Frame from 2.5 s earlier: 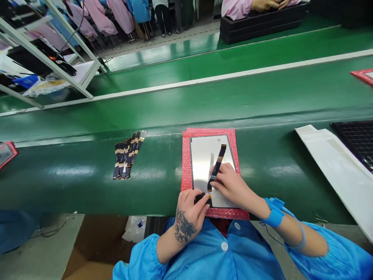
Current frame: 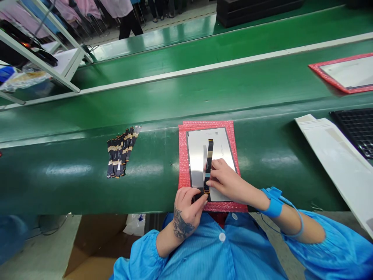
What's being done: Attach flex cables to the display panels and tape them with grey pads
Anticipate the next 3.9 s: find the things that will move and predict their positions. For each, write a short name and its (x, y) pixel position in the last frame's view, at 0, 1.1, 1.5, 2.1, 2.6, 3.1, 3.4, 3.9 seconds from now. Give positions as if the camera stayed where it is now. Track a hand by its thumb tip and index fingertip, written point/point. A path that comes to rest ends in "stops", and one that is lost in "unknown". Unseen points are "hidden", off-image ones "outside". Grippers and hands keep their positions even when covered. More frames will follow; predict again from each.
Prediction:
left hand: (203, 199)/(207, 195) (202, 199)/(208, 195) (202, 199)/(207, 194) (201, 198)/(207, 195) (202, 197)/(207, 195) (201, 201)/(207, 195) (201, 201)/(207, 191) (187, 183)/(186, 187)
right hand: (207, 180)/(210, 184) (206, 181)/(210, 186) (207, 183)/(207, 188) (209, 181)/(208, 189) (209, 182)/(209, 190) (208, 183)/(208, 190) (214, 170)/(216, 162) (222, 185)/(230, 163)

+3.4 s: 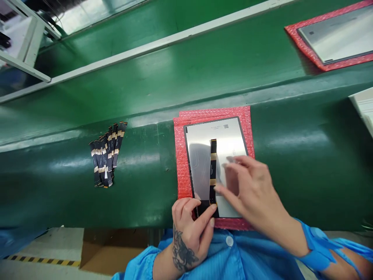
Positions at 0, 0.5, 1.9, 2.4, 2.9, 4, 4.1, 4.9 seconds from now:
display panel on red bubble wrap: (217, 166) (217, 171) (154, 75) (103, 92) stops
black flex cable with gold bands: (213, 171) (211, 175) (148, 67) (97, 92) stops
display panel on red bubble wrap: (338, 36) (338, 36) hidden (319, 35) hidden (219, 165) stops
black flex cable with gold bands: hidden hidden hidden hidden (114, 143) (213, 174) (223, 177) (223, 164)
left hand: (205, 219)/(214, 207) (187, 196)/(186, 200) (143, 64)/(143, 59) (113, 100)/(115, 104) (113, 160)/(111, 163) (203, 206)/(195, 224) (218, 202)/(211, 222) (208, 215)/(215, 207)
right hand: (223, 180)/(226, 167) (234, 200)/(246, 173) unknown

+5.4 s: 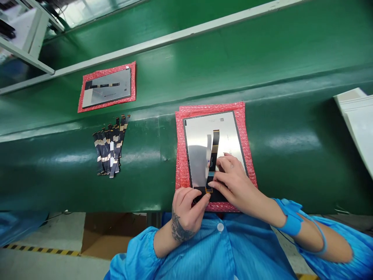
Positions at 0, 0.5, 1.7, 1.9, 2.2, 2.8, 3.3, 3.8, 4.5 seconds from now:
white backing strip: hidden hidden outside outside outside (368, 187) (190, 263) (157, 215) (159, 179)
grey adhesive pad: hidden hidden outside outside outside hidden hidden hidden (218, 192)
left hand: (202, 201)/(209, 196) (203, 201)/(209, 195) outside outside outside outside/(349, 255) unknown
right hand: (210, 179)/(214, 186) (210, 181)/(211, 186) outside outside outside outside/(358, 253) unknown

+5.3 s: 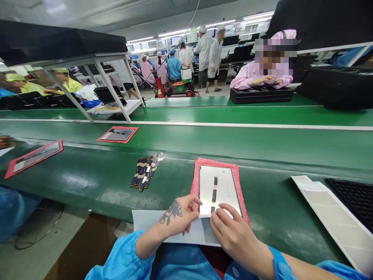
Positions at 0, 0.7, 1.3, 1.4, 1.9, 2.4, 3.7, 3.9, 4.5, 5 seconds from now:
white backing strip: (175, 232) (188, 239) (188, 249) (185, 251) (121, 248) hidden hidden hidden hidden hidden
grey adhesive pad: (210, 231) (215, 224) (220, 228) (221, 228) (225, 225) (229, 222) (231, 223) stops
left hand: (201, 215)/(203, 207) (208, 214)/(205, 217) (207, 212)/(206, 215) (206, 209)/(205, 212) (123, 222)/(119, 231) unknown
right hand: (216, 220)/(211, 225) (217, 215)/(215, 219) stops

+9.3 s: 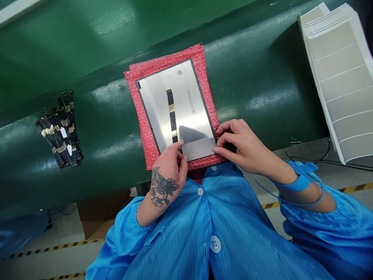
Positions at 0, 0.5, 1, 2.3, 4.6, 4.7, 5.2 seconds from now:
display panel on red bubble wrap: (175, 111) (175, 111) (175, 111) (175, 111) (88, 42) (80, 43) (80, 43)
black flex cable with gold bands: (173, 117) (173, 117) (173, 117) (173, 117) (82, 39) (74, 39) (74, 39)
grey adhesive pad: (198, 149) (198, 149) (198, 148) (194, 150) (63, 62) (57, 63) (57, 63)
left hand: (182, 157)/(184, 145) (183, 157)/(185, 144) (183, 156)/(185, 145) (191, 176)/(180, 149) outside outside (160, 54)/(179, 74)
right hand: (215, 147)/(219, 152) (215, 147)/(219, 151) (215, 147)/(219, 151) (199, 160)/(212, 133) unknown

